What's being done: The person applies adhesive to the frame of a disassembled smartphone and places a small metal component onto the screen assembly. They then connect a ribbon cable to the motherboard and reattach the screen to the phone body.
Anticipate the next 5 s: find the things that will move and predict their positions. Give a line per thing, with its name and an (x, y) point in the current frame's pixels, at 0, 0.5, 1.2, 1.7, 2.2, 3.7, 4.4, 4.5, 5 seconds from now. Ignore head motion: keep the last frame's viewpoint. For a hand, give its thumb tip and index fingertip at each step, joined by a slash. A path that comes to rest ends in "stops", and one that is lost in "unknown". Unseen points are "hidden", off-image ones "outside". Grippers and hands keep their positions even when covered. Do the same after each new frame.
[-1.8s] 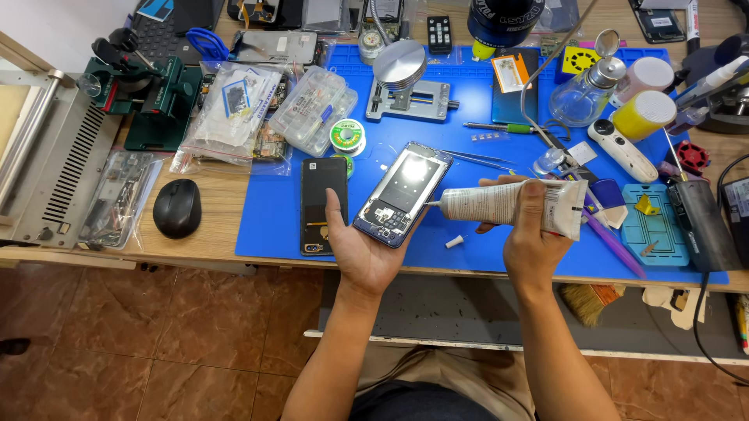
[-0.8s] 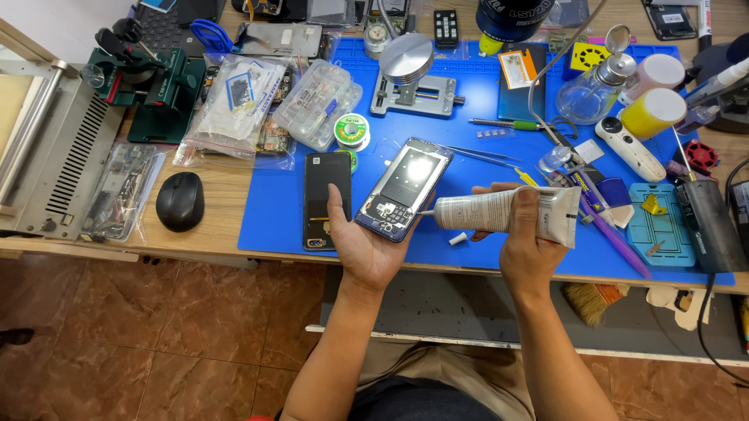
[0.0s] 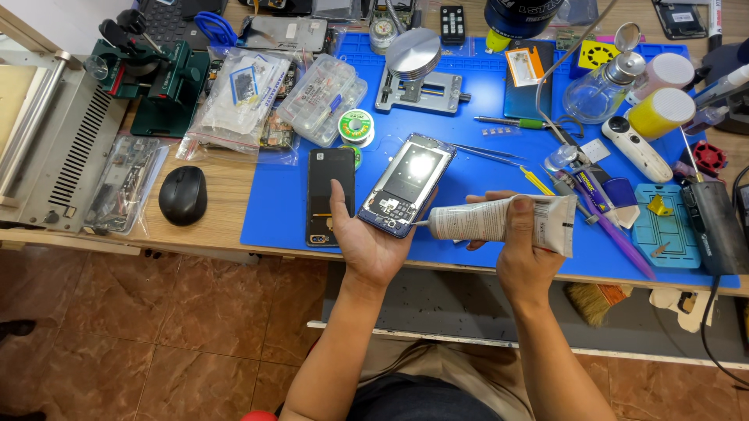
B-7000 glue tube: (502, 221) (496, 229) (546, 223) (555, 226) (549, 241) (528, 242) (516, 247) (515, 248) (503, 252)
left hand: (331, 176)/(392, 164) (330, 178)/(388, 163) (371, 178)/(399, 157) (381, 185)/(395, 158) (365, 176)/(383, 145) (358, 178)/(378, 150) (361, 180)/(380, 150) stops
right hand: (518, 198)/(481, 197) (513, 206)/(475, 205) (586, 206)/(543, 196) (589, 209)/(546, 199) (585, 226)/(544, 212) (553, 223)/(514, 216) (539, 227)/(501, 223) (534, 228)/(496, 224) (523, 230)/(487, 228)

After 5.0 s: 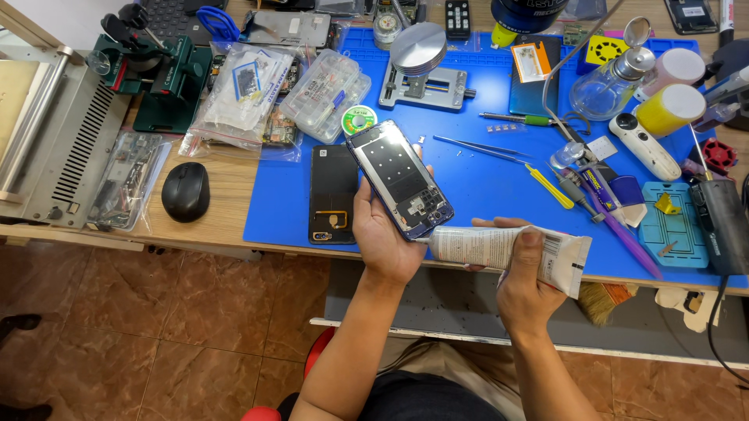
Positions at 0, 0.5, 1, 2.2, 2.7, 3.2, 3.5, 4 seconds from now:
opened smartphone body: (399, 180) (387, 184) (439, 192) (470, 196) stops
B-7000 glue tube: (508, 250) (582, 220) (611, 236) (637, 255) (615, 253) (580, 236) stops
small white glue cap: (466, 236) (466, 236) (466, 236) (470, 234) (478, 244) (470, 224) (464, 220) (464, 222)
left hand: (365, 181)/(388, 150) (329, 166)/(392, 151) (421, 125)/(463, 171) (477, 243)/(472, 231) (486, 251)/(481, 244) (477, 235)/(487, 222) (469, 229)/(480, 219) (470, 233)/(480, 222)
right hand: (528, 229)/(491, 226) (617, 212)/(583, 196) (647, 229)/(619, 211) (672, 255)/(639, 226) (607, 267)/(608, 225) (593, 247)/(566, 213) (589, 245)/(561, 210) (584, 243)/(560, 209)

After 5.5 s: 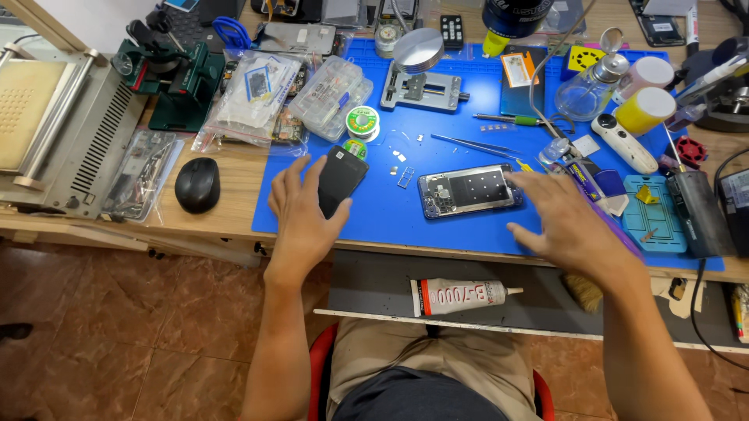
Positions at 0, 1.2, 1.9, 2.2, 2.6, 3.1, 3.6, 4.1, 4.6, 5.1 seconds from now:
black phone back cover: (337, 185) (320, 193) stops
SIM card tray: (406, 177) (387, 157) (373, 150) (387, 137) (422, 101) (425, 110) (432, 112) (385, 107) (385, 110) (408, 115)
small SIM card: (393, 171) (393, 171) (393, 171) (393, 171) (393, 171) (393, 171) (393, 171) (393, 171) (407, 142) (423, 109)
left hand: (347, 200)/(325, 159) (380, 160)/(382, 150) (371, 157)/(367, 135) (375, 136)/(376, 136) (414, 104)/(410, 102) (417, 109)/(413, 107) (435, 115)/(432, 103) (378, 96)/(375, 97) (377, 100)/(372, 103) (399, 110)/(396, 107)
right hand: (509, 231)/(505, 177) (394, 157)/(397, 162) (396, 162)/(407, 160) (415, 132)/(411, 121) (447, 97)/(444, 86) (445, 99)/(441, 94) (440, 102)/(439, 98) (408, 155)/(410, 154) (397, 167)/(404, 159) (428, 113)/(426, 104)

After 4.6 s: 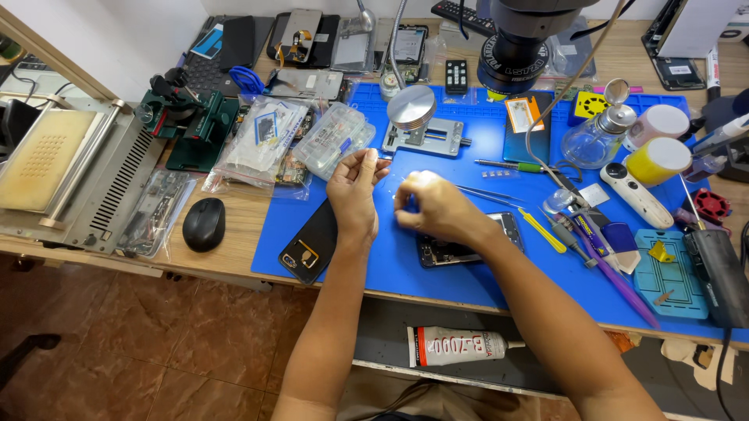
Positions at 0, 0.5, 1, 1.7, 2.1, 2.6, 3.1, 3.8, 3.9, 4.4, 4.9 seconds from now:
opened smartphone body: (465, 246) (465, 246) (465, 246) (465, 246) (465, 246) (465, 246) (465, 246) (470, 235) (466, 229) (443, 205) (425, 207)
SIM card tray: (384, 158) (405, 164) (414, 166) (417, 170) (420, 170) (450, 159) (538, 224) (554, 222) (556, 222) (536, 235) (499, 259)
small SIM card: (403, 190) (418, 160) (416, 166) (416, 170) (416, 172) (443, 161) (532, 223) (550, 220) (552, 220) (534, 233) (494, 257)
left hand: (373, 152)/(369, 153) (394, 162)/(392, 158) (409, 166)/(407, 162) (410, 170)/(409, 170) (409, 172)/(413, 167) (436, 270)/(407, 209) (424, 275)/(414, 209) (428, 267)/(414, 199) (422, 257)/(406, 191) (381, 209)/(400, 192) (416, 214)/(403, 190)
right hand: (392, 216)/(400, 207) (420, 167)/(419, 158) (422, 166)/(424, 159) (424, 164)/(426, 154) (432, 162)/(432, 158) (465, 151)/(463, 148) (558, 219)/(554, 215) (563, 222)/(561, 220) (568, 223)/(565, 221) (553, 238)/(549, 236) (515, 264)/(515, 258)

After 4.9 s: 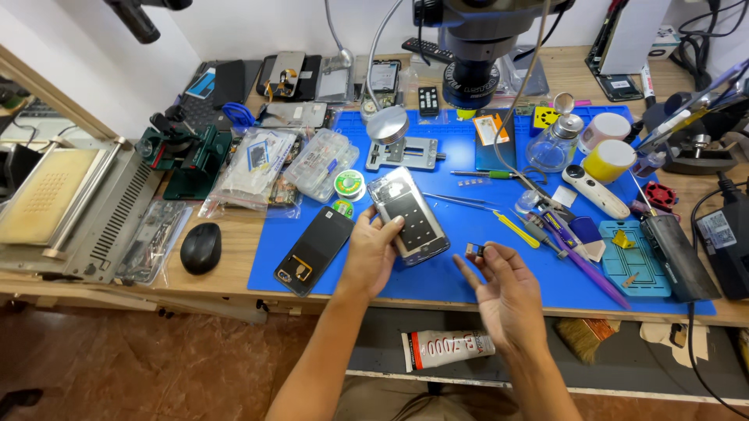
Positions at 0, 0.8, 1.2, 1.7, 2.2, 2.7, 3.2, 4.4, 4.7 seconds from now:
opened smartphone body: (408, 216) (393, 230) (403, 239) (398, 254) (394, 254) (391, 243) (397, 251) (401, 244) (410, 242)
SIM card tray: (475, 250) (456, 198) (451, 195) (454, 208) (457, 227) (459, 224) (470, 232) (456, 263) (458, 255)
small SIM card: (470, 249) (451, 199) (446, 196) (449, 209) (452, 228) (454, 225) (465, 232) (451, 266) hidden
left hand: (399, 218)/(386, 200) (395, 226)/(402, 214) (405, 234)/(401, 219) (401, 245)/(397, 234) (396, 246)/(389, 232) (395, 248)/(379, 219) (396, 252)/(394, 262) (403, 251)/(405, 258) (416, 242)/(413, 253)
right hand: (490, 253)/(489, 248) (471, 193)/(471, 189) (466, 188)/(467, 187) (467, 203)/(466, 199) (468, 225)/(467, 221) (474, 225)/(471, 218) (487, 231)/(483, 220) (470, 261)/(463, 253) (466, 254)/(462, 242)

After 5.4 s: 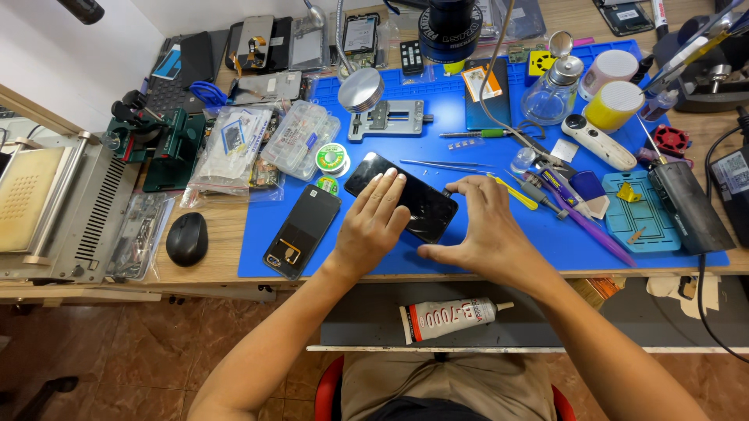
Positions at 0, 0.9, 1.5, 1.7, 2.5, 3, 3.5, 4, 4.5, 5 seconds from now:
opened smartphone body: (401, 198) (397, 196) (323, 190) (276, 196) (252, 200) (273, 195) (286, 192) (306, 189) (305, 184) (282, 177)
left hand: (408, 200)/(400, 212) (400, 199)/(397, 209) (331, 206)/(306, 196) (283, 209)/(259, 203) (258, 209)/(233, 202) (280, 205)/(258, 197) (290, 200)/(270, 191) (312, 197)/(291, 185) (311, 193)/(289, 179) (288, 184)/(267, 172)
right hand: (424, 253)/(448, 191) (430, 244)/(444, 192) (448, 208)/(442, 207) (431, 199)/(423, 183) (379, 216)/(369, 200) (379, 238)/(369, 201) (345, 271)/(338, 219) (397, 229)/(399, 178) (370, 367)/(337, 308) (348, 275)/(344, 214)

